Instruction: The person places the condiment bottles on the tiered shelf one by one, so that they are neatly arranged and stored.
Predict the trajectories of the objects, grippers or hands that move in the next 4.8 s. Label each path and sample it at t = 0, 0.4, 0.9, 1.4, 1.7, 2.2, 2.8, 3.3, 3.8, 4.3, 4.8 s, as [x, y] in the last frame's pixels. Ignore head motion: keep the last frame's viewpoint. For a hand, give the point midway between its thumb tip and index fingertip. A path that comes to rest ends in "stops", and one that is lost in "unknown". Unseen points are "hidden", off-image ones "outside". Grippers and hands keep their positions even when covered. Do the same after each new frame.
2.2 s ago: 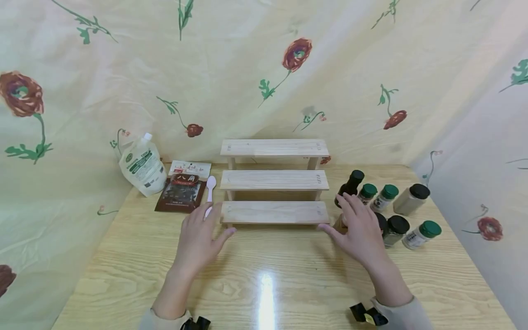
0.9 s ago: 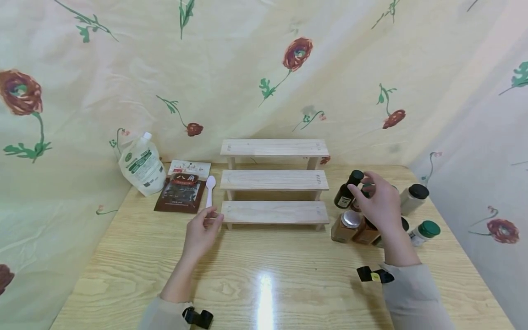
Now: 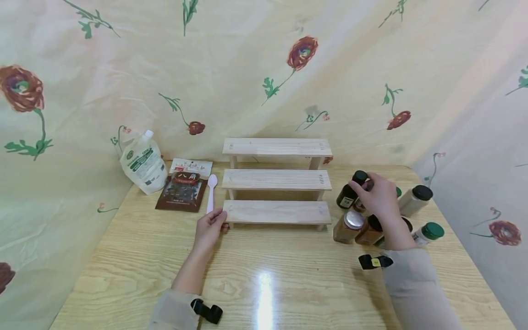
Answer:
dark glass sauce bottle: [350, 192] [350, 191] [351, 187] [356, 179] [356, 172] [352, 163] [344, 154] [333, 150] [318, 144] [304, 137] [290, 130]
right hand: [364, 184] [365, 187] [368, 181] [372, 172] [374, 165] [371, 154] [362, 143] [349, 140] [333, 133] [317, 124] [302, 117]

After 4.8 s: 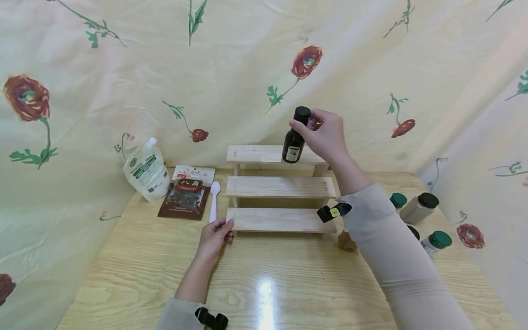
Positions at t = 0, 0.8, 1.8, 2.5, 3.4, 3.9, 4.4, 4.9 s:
dark glass sauce bottle: [295, 138] [279, 137] [256, 135] [250, 136] stops
right hand: [306, 125] [288, 123] [264, 122] [255, 123] [290, 155] [318, 172] [336, 177] [350, 180]

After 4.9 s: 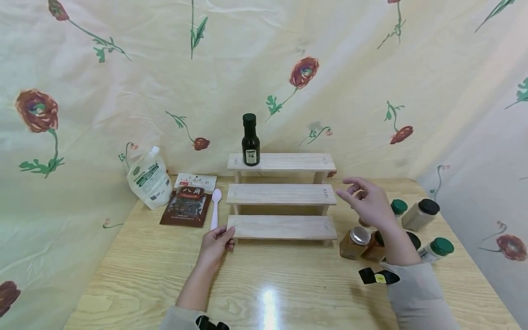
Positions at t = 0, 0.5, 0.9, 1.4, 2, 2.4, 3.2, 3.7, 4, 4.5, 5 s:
green-capped jar of reddish spice: [370, 212] [370, 212] [370, 212] [370, 212] [370, 212] [370, 213] [368, 200] [369, 192] [366, 186] [357, 178] [349, 171]
right hand: [349, 186] [363, 187] [374, 188] [385, 192] [385, 198] [381, 205] [382, 193] [382, 182] [380, 176] [373, 166] [364, 160]

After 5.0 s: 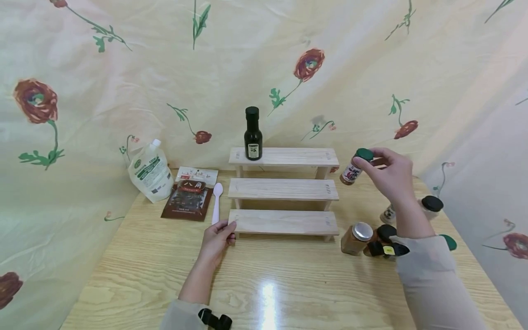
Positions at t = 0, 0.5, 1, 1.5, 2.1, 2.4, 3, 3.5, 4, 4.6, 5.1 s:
green-capped jar of reddish spice: [355, 167] [345, 160] [326, 156] [312, 148] [299, 144] [292, 141] [288, 140] stops
right hand: [368, 156] [357, 150] [336, 145] [320, 137] [306, 132] [299, 130] [299, 133] [318, 146] [336, 157] [353, 168] [370, 175]

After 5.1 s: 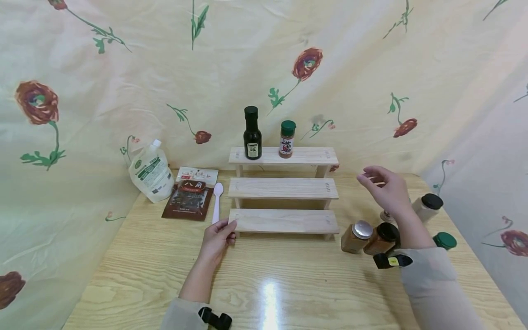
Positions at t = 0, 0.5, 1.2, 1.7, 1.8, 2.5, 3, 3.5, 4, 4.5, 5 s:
green-capped jar of grayish spice: [387, 215] [387, 215] [387, 215] [387, 215] [392, 206] [392, 207] [392, 192] [385, 179] [373, 165] [364, 155] [354, 147]
right hand: [369, 174] [384, 180] [404, 187] [408, 194] [408, 195] [403, 199] [404, 184] [398, 171] [387, 156] [378, 144] [367, 135]

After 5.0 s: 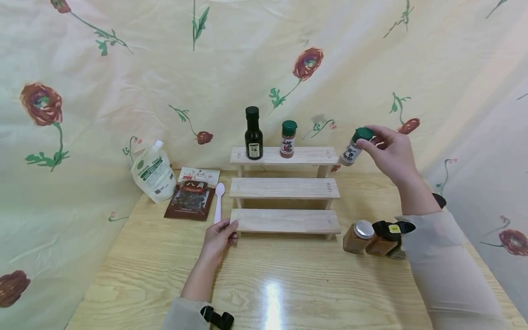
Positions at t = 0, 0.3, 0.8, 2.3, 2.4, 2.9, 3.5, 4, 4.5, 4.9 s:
green-capped jar of grayish spice: [355, 147] [349, 143] [334, 141] [325, 139] stops
right hand: [368, 135] [362, 131] [346, 126] [355, 141] [357, 143] [371, 151] [388, 160] [403, 167] [421, 175] [436, 180]

